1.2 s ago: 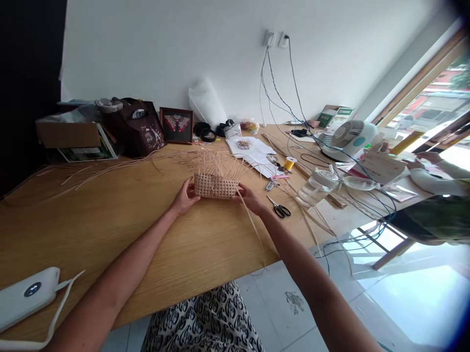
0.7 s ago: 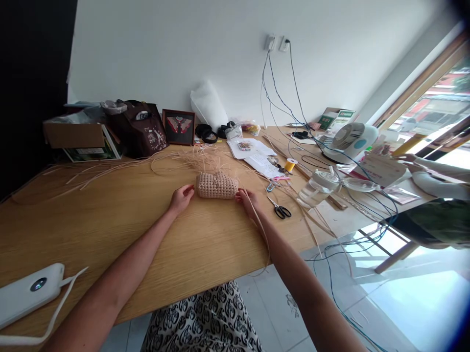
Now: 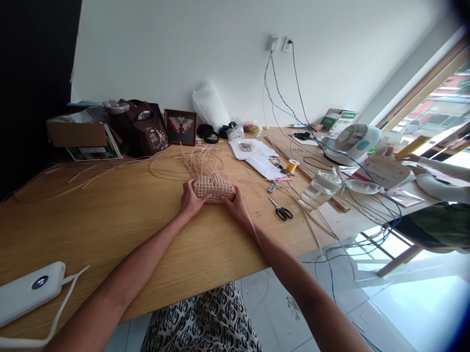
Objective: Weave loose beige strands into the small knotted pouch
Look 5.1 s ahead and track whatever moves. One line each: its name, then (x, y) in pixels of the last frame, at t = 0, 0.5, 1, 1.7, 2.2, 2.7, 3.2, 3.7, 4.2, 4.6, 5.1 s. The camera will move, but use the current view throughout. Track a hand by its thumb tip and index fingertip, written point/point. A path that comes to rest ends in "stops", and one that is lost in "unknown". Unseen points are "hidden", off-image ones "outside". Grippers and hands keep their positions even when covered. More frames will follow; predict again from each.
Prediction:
beige woven pouch with loose strands: (214, 190) (213, 190) (213, 194) (217, 211) (215, 212) (215, 219) (215, 218) (219, 214) (220, 212) (220, 215) (219, 224)
left hand: (210, 195)/(196, 180) (207, 195)/(191, 173) (202, 192)/(201, 184) (220, 191)/(221, 193) (221, 197)/(220, 197) unknown
right hand: (222, 198)/(228, 186) (223, 198)/(231, 180) (226, 189)/(226, 180) (244, 190)/(232, 191) (245, 198)/(241, 194) (239, 213)/(239, 207) (240, 211)/(243, 203) (254, 195)/(251, 191) (228, 186)/(228, 194) (229, 187)/(228, 191) (233, 201)/(229, 201)

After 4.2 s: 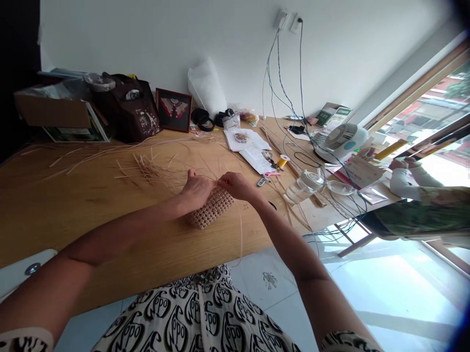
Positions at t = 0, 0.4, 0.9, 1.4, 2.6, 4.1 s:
beige woven pouch with loose strands: (211, 206) (211, 209) (209, 217) (212, 219) (218, 212) (212, 215)
left hand: (209, 190)/(212, 194) (215, 192)/(219, 183) (217, 200)/(217, 201) (219, 202)/(217, 204) (222, 195)/(222, 197) (220, 194)/(222, 192)
right hand: (219, 182)/(219, 189) (220, 183)/(219, 186) (223, 196)/(220, 195) (228, 206)/(226, 206) (217, 181)/(217, 188) (227, 202)/(228, 205)

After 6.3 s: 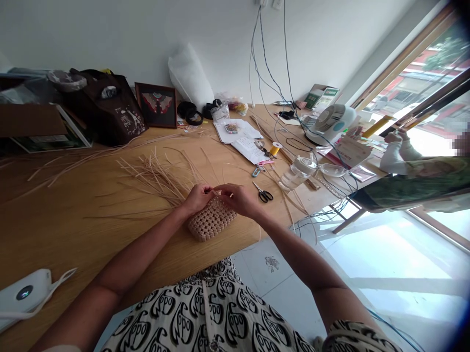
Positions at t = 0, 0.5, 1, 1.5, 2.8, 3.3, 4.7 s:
right hand: (221, 197)/(216, 192) (225, 196)/(226, 200) (221, 189)/(222, 189) (221, 155)/(226, 164) (216, 213)/(215, 215) (226, 194)/(221, 190) (215, 181)/(215, 187)

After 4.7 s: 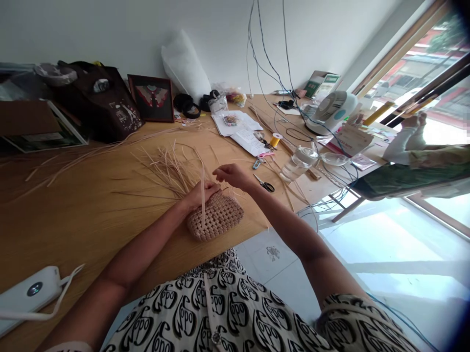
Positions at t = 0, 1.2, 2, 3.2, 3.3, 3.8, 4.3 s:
beige woven pouch with loose strands: (214, 216) (215, 216) (211, 214) (217, 217) (217, 217) (215, 217) (215, 227)
left hand: (223, 185)/(220, 194) (222, 193)/(222, 193) (221, 185)/(216, 194) (162, 156)/(163, 161) (159, 156)/(157, 158) (225, 193)/(223, 197) (225, 202)/(215, 203)
right hand: (215, 174)/(216, 181) (210, 181)/(208, 183) (219, 180)/(217, 184) (237, 191)/(236, 193) (237, 190)/(235, 193) (238, 191)/(238, 197) (223, 192)/(227, 197)

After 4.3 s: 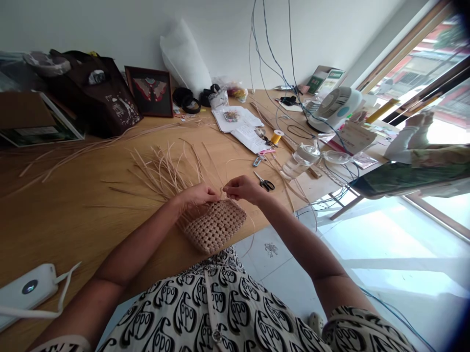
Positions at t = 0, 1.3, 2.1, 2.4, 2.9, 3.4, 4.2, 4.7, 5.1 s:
beige woven pouch with loose strands: (214, 226) (227, 206) (223, 210) (223, 211) (220, 211) (219, 208) (219, 213) (218, 212) (220, 216)
left hand: (224, 200)/(215, 202) (227, 186)/(225, 185) (227, 188)/(224, 186) (228, 189)/(224, 187) (227, 186)/(223, 180) (225, 184)/(223, 183) (227, 186)/(227, 189) (225, 186)/(222, 187) (229, 187)/(227, 189)
right hand: (223, 191)/(226, 195) (218, 176)/(218, 178) (218, 174)/(212, 164) (225, 174)/(226, 185) (232, 188)/(231, 194) (241, 197)/(243, 202) (233, 175)/(230, 176) (236, 189)/(237, 193) (229, 191)/(223, 190)

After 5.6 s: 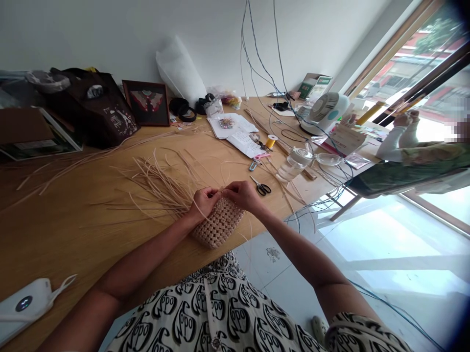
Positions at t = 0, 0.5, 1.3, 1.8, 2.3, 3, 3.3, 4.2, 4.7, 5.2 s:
beige woven pouch with loose strands: (218, 221) (218, 223) (217, 226) (215, 227) (209, 226) (214, 223) (214, 224) (214, 225) stops
left hand: (224, 193)/(223, 194) (222, 194)/(223, 196) (223, 199)/(221, 201) (224, 199)/(223, 201) (223, 198)/(221, 200) (223, 194)/(222, 199) (223, 194)/(222, 200) (224, 197)/(223, 202) (225, 201)/(220, 205) (222, 199)/(215, 207)
right hand: (225, 192)/(224, 194) (220, 189)/(220, 190) (201, 163)/(200, 166) (224, 197)/(223, 200) (225, 212)/(224, 214) (240, 177)/(241, 186) (237, 178)/(239, 176) (205, 182)/(205, 186) (224, 193)/(225, 199) (220, 189)/(218, 194)

